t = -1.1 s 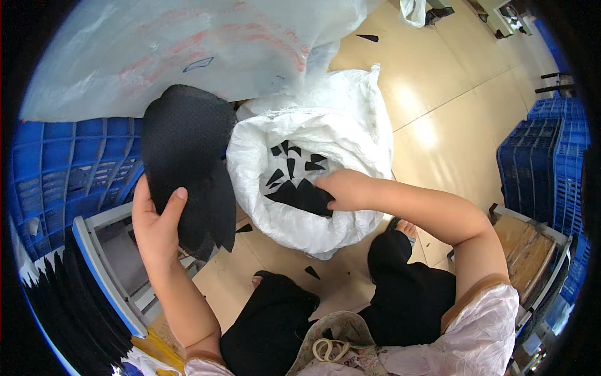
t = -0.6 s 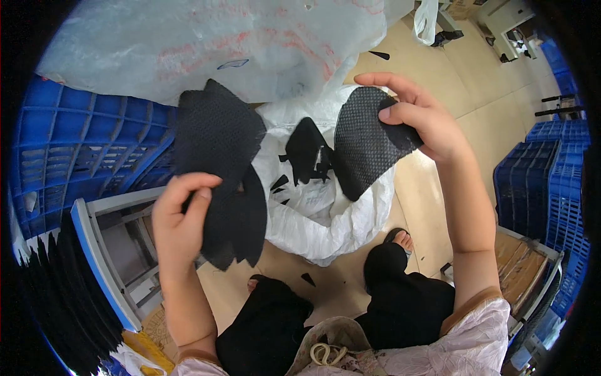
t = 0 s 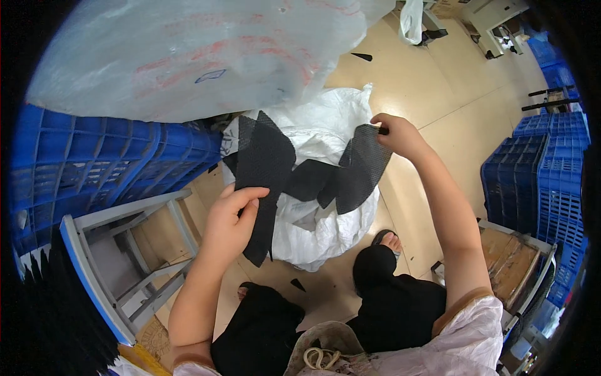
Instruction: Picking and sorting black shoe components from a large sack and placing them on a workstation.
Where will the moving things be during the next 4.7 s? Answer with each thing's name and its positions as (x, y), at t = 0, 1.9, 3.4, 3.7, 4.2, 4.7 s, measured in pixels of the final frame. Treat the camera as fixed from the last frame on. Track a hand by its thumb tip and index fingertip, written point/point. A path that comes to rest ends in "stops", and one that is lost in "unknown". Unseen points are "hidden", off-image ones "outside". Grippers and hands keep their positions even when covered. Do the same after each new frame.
bunch of black mesh shoe pieces: (260, 183) (243, 176) (182, 257) hidden hidden hidden
black mesh shoe piece: (346, 174) (281, 214) hidden hidden hidden hidden
handful of small black scraps: hidden hidden (327, 165) (307, 181) (316, 186) (325, 163)
left hand: (254, 200)/(264, 191) (227, 206)/(234, 181) (164, 314)/(114, 256) unknown
right hand: (380, 140)/(374, 122) (283, 177)/(282, 192) (323, 166)/(324, 165) (304, 181)/(306, 180) (310, 191)/(310, 186) (320, 169)/(321, 167)

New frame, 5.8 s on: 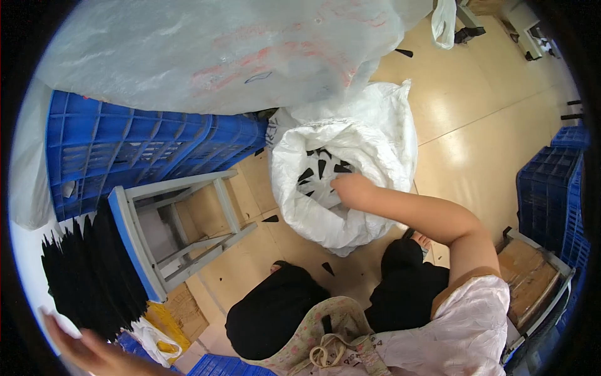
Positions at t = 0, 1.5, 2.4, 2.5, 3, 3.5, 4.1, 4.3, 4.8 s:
white woven sack: (340, 171) (330, 159) (318, 170) (313, 170) (295, 175) (295, 175) (298, 170) (297, 172) (289, 177)
right hand: (347, 194)/(343, 191) (358, 147)/(352, 140) (316, 201)/(307, 192) (299, 197)/(291, 189) (300, 185)/(292, 173) (328, 191)/(321, 174) (294, 195)/(291, 174) (298, 191)/(295, 173) (305, 186)/(301, 173)

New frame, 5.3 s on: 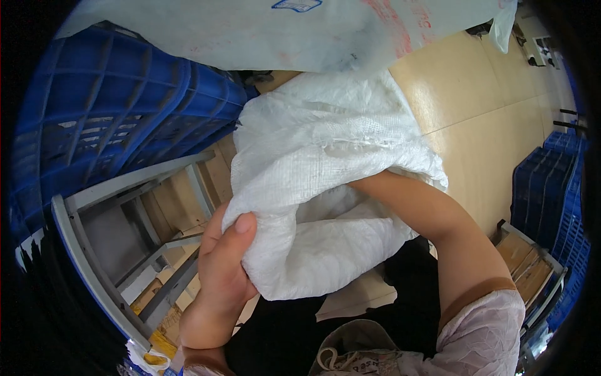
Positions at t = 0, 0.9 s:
white woven sack: (324, 180) (358, 161)
left hand: (239, 216)/(261, 182) (268, 142)/(289, 122)
right hand: (304, 181)/(298, 168) (355, 187)/(350, 183)

